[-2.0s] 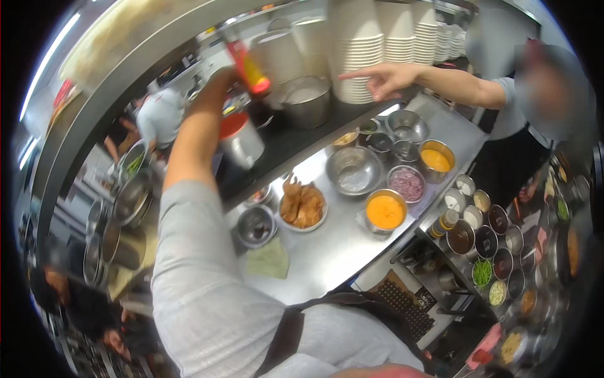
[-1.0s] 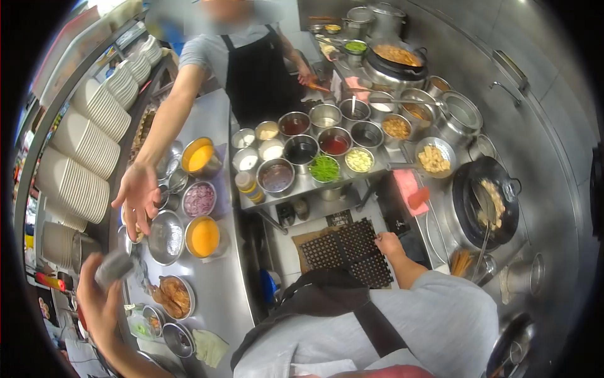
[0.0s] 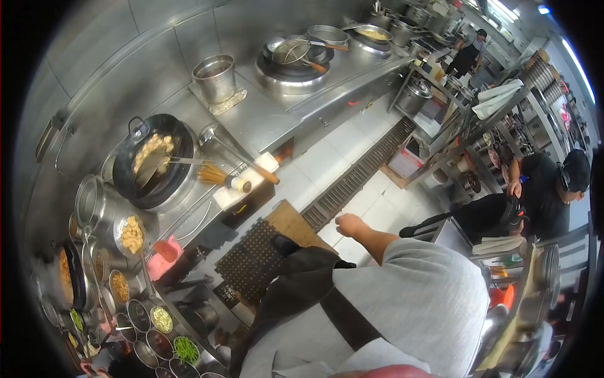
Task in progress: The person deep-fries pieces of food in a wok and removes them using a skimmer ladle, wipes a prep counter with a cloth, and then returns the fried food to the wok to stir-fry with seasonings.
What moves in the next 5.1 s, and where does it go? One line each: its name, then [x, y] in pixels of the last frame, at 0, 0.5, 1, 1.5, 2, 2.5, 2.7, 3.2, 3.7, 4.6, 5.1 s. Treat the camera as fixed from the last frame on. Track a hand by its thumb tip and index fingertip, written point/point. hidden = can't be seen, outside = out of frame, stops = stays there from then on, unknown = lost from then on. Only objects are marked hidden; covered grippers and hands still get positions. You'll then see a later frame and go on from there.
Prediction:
wire mesh skimmer: [151, 166] [151, 166] [151, 166] [151, 166] [147, 164] [126, 144] [134, 131] [142, 139] [144, 138] [143, 142] [142, 148]

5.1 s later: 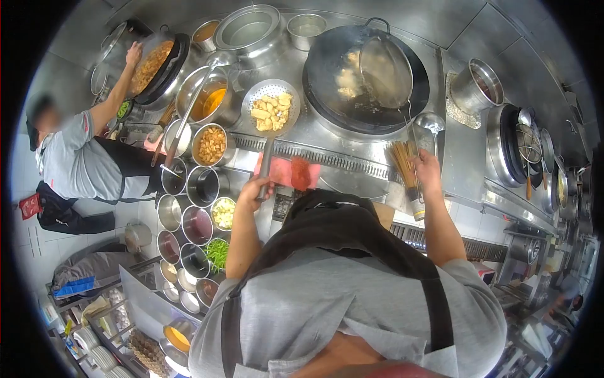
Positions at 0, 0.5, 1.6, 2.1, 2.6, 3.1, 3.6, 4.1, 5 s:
wire mesh skimmer: [385, 72] [355, 57] [354, 51] [321, 52] [425, 59] [370, 52] [408, 57] [382, 52] [457, 67]
perforated skimmer with fried food: [271, 109] [270, 108] [270, 112] [282, 117] [268, 115] [270, 108] stops
small dark red cloth: [300, 174] [300, 174] [300, 174] [300, 174] [300, 174] [300, 174] [301, 166] [302, 182] [345, 133]
left hand: [269, 175]/[269, 176] [269, 175]/[269, 175] [269, 177]/[268, 177] [271, 195]/[270, 194] [261, 184]/[261, 183] [271, 167]/[259, 158] [307, 172]/[292, 163] [302, 178]/[306, 171] [343, 112]/[345, 120]
right hand: [415, 155]/[411, 156] [403, 138]/[401, 139] [376, 122]/[372, 123] [377, 148]/[372, 149] [434, 135]/[431, 137] [399, 123]/[395, 124] [431, 147]/[426, 149] [413, 116]/[409, 119] [473, 133]/[471, 133]

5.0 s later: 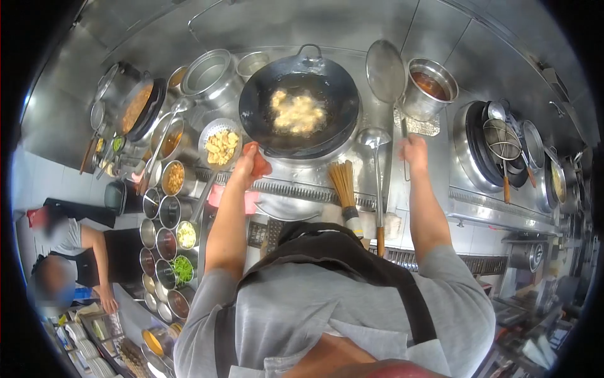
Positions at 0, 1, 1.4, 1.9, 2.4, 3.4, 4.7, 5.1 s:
wire mesh skimmer: [386, 72] [434, 74] stops
small dark red cloth: [257, 163] [269, 152] [270, 151] [271, 159] [266, 172] [439, 116] [466, 120] [474, 113]
black wok: [299, 106] [299, 103] [296, 104] [291, 110] [303, 116] [478, 94] [500, 94] [493, 76]
long steel ladle with wooden grip: [377, 180] [377, 180] [377, 180] [375, 174] [416, 170] [534, 177] [552, 161] [554, 130]
batch of fried food pieces: [297, 112] [301, 111] [296, 112] [306, 111] [299, 122] [455, 89] [449, 82] [435, 74]
left hand: [254, 144]/[261, 150] [276, 149]/[276, 140] [276, 145]/[274, 139] [276, 153]/[277, 147] [271, 167]/[273, 159] [443, 103]/[445, 108] [467, 107]/[471, 111] [475, 102]/[481, 110]
right hand: [406, 139]/[405, 140] [451, 139]/[453, 134] [456, 134]/[461, 129] [379, 234]/[386, 229] [411, 258]/[415, 264] [519, 270]/[523, 267] [550, 253]/[554, 249] [568, 226]/[574, 212]

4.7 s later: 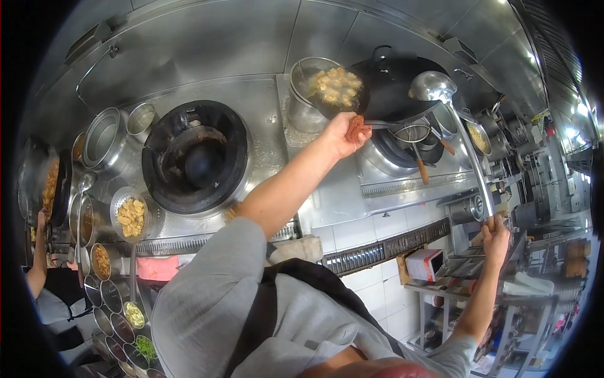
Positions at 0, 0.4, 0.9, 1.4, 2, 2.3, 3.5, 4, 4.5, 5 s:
small dark red cloth: [356, 129] [366, 118] [381, 116] [271, 149] [164, 222] [160, 223] [162, 274] stops
black wok: [392, 90] [383, 73] [394, 50] [315, 71] [166, 168] [162, 169] [168, 200] stops
long steel ladle with wooden grip: [467, 142] [465, 113] [465, 91] [379, 132] [238, 179] [219, 196] [139, 338] [160, 372] outside [174, 375]
batch of fried food pieces: [336, 86] [321, 82] [321, 82] [321, 82] [321, 82] [321, 82] hidden hidden hidden hidden
left hand: [355, 113]/[361, 116] [364, 104]/[373, 111] [379, 100]/[396, 112] [272, 146]/[275, 136] [163, 212]/[165, 208] [153, 208]/[164, 213] [214, 355]/[209, 353] outside outside outside
right hand: [488, 223]/[492, 218] [502, 195]/[506, 180] [512, 190]/[518, 173] [404, 238]/[407, 235] [272, 250]/[274, 249] [254, 269]/[257, 264] [181, 338]/[176, 335] [186, 376]/[174, 371] outside [196, 377]/[184, 375]

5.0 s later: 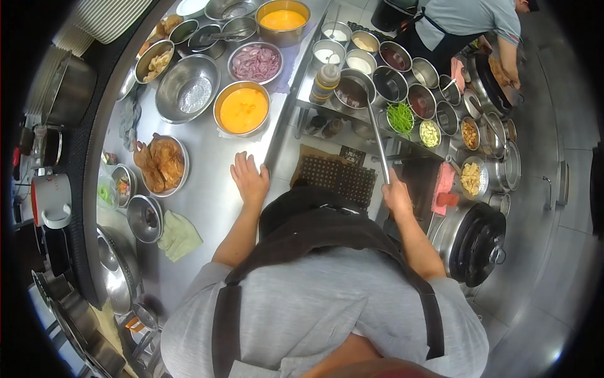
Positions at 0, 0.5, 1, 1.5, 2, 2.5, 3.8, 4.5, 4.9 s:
long steel ladle with wooden grip: [376, 132] [388, 122] [377, 133] [382, 131] [383, 126] [375, 126] [380, 127] [390, 128] [409, 149]
right hand: [388, 183]/[391, 166] [396, 185]/[399, 166] [388, 179]/[391, 158] [394, 179]/[395, 160] [396, 175]/[403, 152] [393, 173]/[396, 152] [403, 161]/[395, 156] [407, 170]/[397, 161] [418, 187]/[409, 177]

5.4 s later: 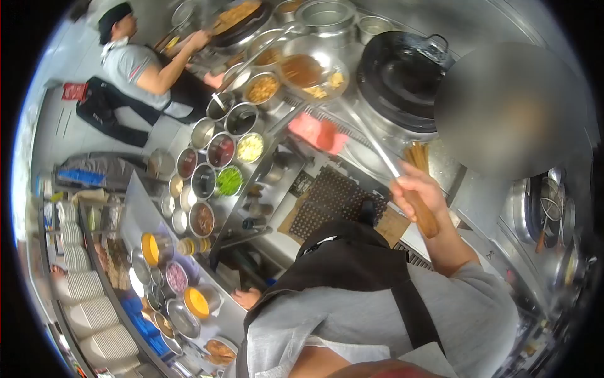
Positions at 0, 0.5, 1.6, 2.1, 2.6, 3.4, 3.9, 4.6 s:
long steel ladle with wooden grip: [364, 130] [448, 98] [426, 99] [425, 102] [431, 99] [445, 116] [427, 95] [423, 104]
left hand: [249, 287]/[237, 286] [288, 217]/[280, 211] [242, 149]/[241, 142] [245, 149]/[248, 142] [242, 143]/[240, 139] [372, 58]/[375, 49] [278, 102]/[278, 103] [259, 95]/[259, 96]
right hand: [402, 176]/[385, 162] [456, 144]/[458, 124] [435, 143]/[439, 128] [429, 146]/[436, 129] [435, 142]/[442, 126] [443, 168]/[452, 152] [426, 146]/[432, 128] [420, 152]/[431, 139]

